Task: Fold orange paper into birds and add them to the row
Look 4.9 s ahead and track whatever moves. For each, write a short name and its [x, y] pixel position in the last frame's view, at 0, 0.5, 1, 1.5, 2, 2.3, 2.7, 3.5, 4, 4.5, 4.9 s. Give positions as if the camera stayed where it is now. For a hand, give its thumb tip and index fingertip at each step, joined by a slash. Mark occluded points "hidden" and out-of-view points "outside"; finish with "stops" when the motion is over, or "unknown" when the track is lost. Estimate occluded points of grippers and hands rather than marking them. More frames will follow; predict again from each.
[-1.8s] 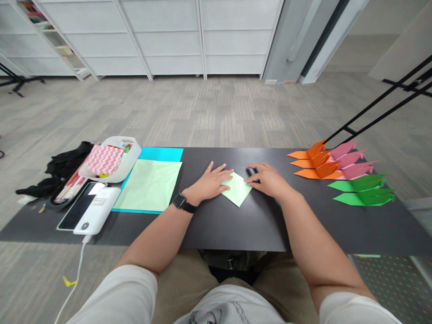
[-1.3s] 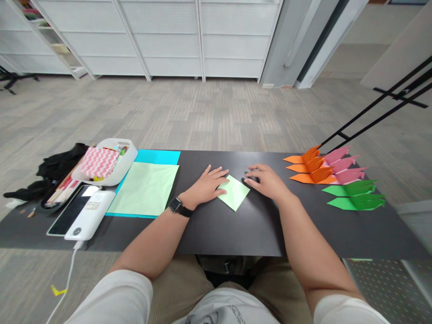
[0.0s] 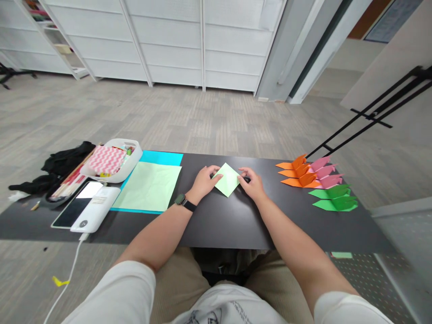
light green folded origami paper: [227, 180] [223, 179] [226, 187] [228, 192] [227, 193] [227, 192] [229, 194] [231, 195] [229, 193] stops
left hand: [221, 175]/[221, 171] [217, 173]/[218, 169] [223, 185]/[226, 180] [224, 202]/[227, 196] [225, 206]/[225, 199] [223, 201]/[224, 200] [225, 204]/[225, 203] [223, 202]/[225, 201] [225, 206]/[228, 200] [228, 204]/[228, 202] [229, 205]/[231, 201]
right hand: [240, 177]/[239, 170] [241, 183]/[233, 174] [238, 190]/[231, 189] [243, 200]/[234, 197] [245, 198]/[236, 195] [241, 198]/[236, 196] [241, 196]/[238, 196] [241, 194]/[240, 196] [237, 186]/[235, 187] stops

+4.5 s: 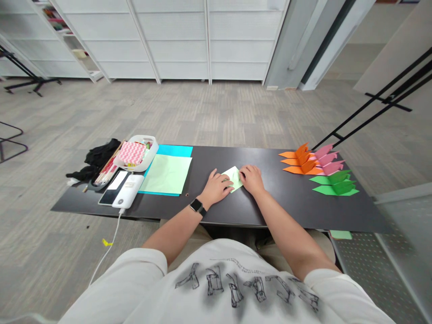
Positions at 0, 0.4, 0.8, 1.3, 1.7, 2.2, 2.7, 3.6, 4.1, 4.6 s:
left hand: [233, 188]/[233, 187] [233, 189]/[236, 186] [233, 188]/[236, 183] [232, 190]/[235, 182] [230, 186]/[235, 183] [233, 190]/[235, 183] [234, 190]/[235, 183] [221, 181]/[225, 173] [222, 181]/[227, 177] [220, 180]/[228, 178]
right hand: [240, 173]/[238, 174] [241, 173]/[239, 172] [239, 176]/[239, 174] [237, 181]/[237, 177] [234, 189]/[236, 178] [237, 178]/[241, 165] [241, 171]/[247, 160] [239, 179]/[236, 178] stops

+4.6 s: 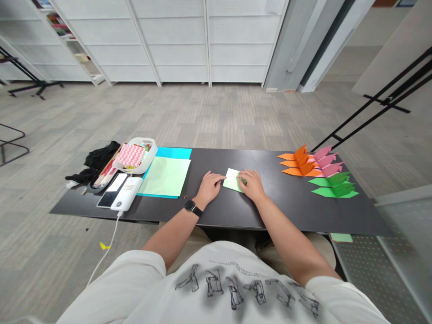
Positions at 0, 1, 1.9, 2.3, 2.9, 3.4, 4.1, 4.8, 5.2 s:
left hand: [219, 182]/[226, 180] [219, 182]/[226, 181] [223, 184]/[226, 183] [223, 182]/[225, 182] [225, 178]/[226, 177] [227, 177]/[227, 177] [227, 185]/[231, 183] [227, 190]/[229, 186] [228, 193]/[231, 189]

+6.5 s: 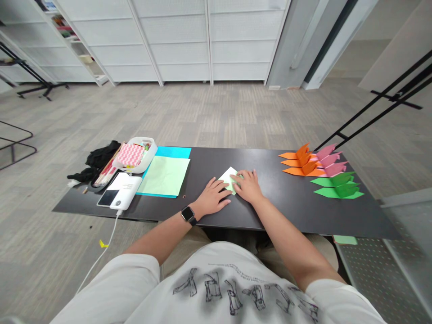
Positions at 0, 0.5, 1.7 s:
left hand: [230, 201]/[232, 194] [228, 192]/[230, 184] [227, 176]/[228, 170]
right hand: [234, 183]/[230, 176] [234, 184]/[230, 177] [238, 174]/[235, 171]

